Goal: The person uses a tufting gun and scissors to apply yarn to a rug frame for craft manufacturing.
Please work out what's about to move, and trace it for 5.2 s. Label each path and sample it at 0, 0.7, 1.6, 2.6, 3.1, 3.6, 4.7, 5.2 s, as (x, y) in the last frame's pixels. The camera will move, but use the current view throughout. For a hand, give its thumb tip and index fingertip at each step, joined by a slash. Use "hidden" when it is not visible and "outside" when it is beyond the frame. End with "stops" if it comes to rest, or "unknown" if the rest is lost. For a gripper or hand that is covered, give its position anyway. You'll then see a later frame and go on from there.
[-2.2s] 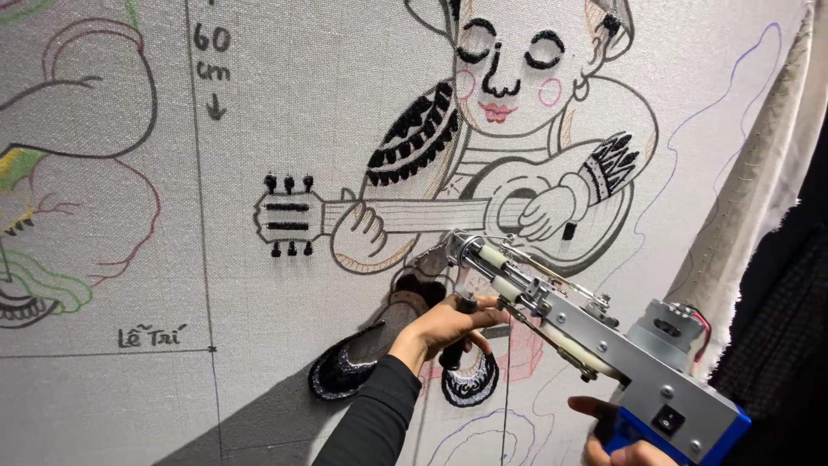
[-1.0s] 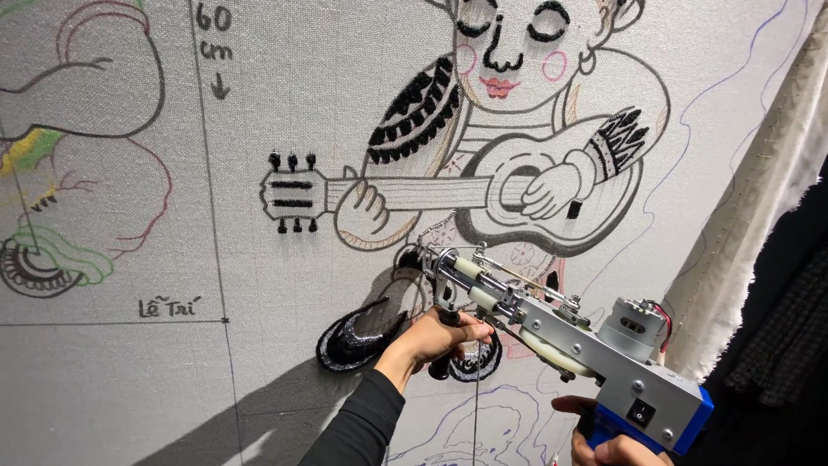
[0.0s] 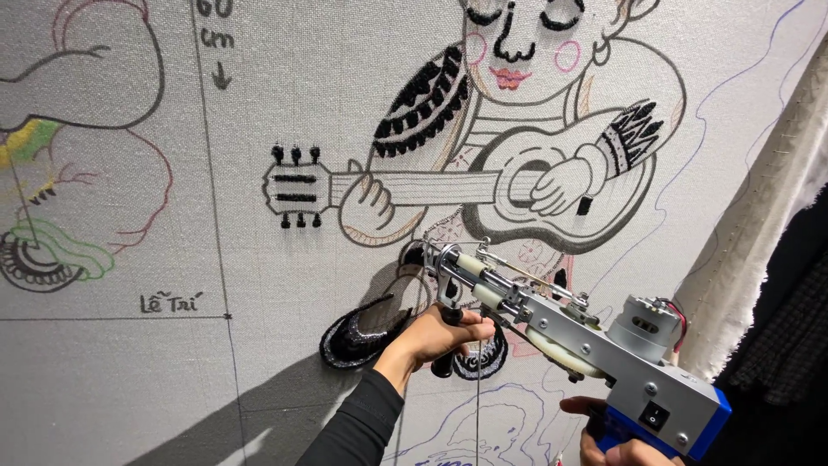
silver and blue tufting gun: (595, 352) (613, 340) (601, 337) (587, 331) (587, 327) (579, 322) (529, 319) (537, 317)
left hand: (488, 329)/(484, 328) (423, 237)/(420, 233) (421, 234)/(416, 227) (457, 310)/(451, 308) (475, 321)/(469, 314) (482, 314)/(475, 311) (463, 293)/(454, 295) (462, 291)/(454, 298)

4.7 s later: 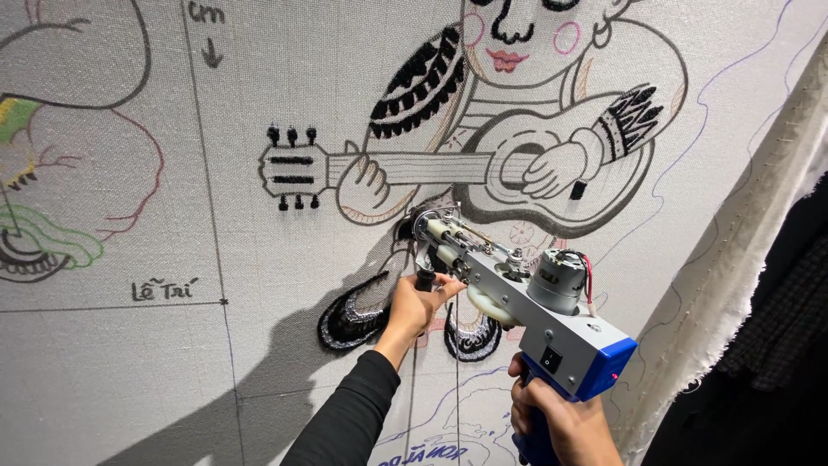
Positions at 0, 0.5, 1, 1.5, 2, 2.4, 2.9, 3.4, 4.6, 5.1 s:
silver and blue tufting gun: (530, 313) (538, 311) (538, 316) (542, 311) (543, 308) (546, 309) (554, 309) (558, 308) (564, 307) (618, 353)
left hand: (463, 287)/(454, 289) (462, 284)/(454, 291) (457, 288)/(441, 294) (456, 281)/(437, 287) (453, 281)/(428, 284) (454, 280)/(432, 280) (460, 278)/(435, 280) (463, 278)/(437, 279) (478, 275)/(450, 283) (505, 308)/(506, 305)
right hand: (525, 388)/(521, 364) (530, 389)/(517, 370) (531, 387)/(512, 374) (534, 385)/(508, 365) (530, 387)/(511, 367) (537, 386)/(513, 365) (544, 380)/(516, 357) (548, 381)/(520, 360) (553, 393)/(519, 356) unknown

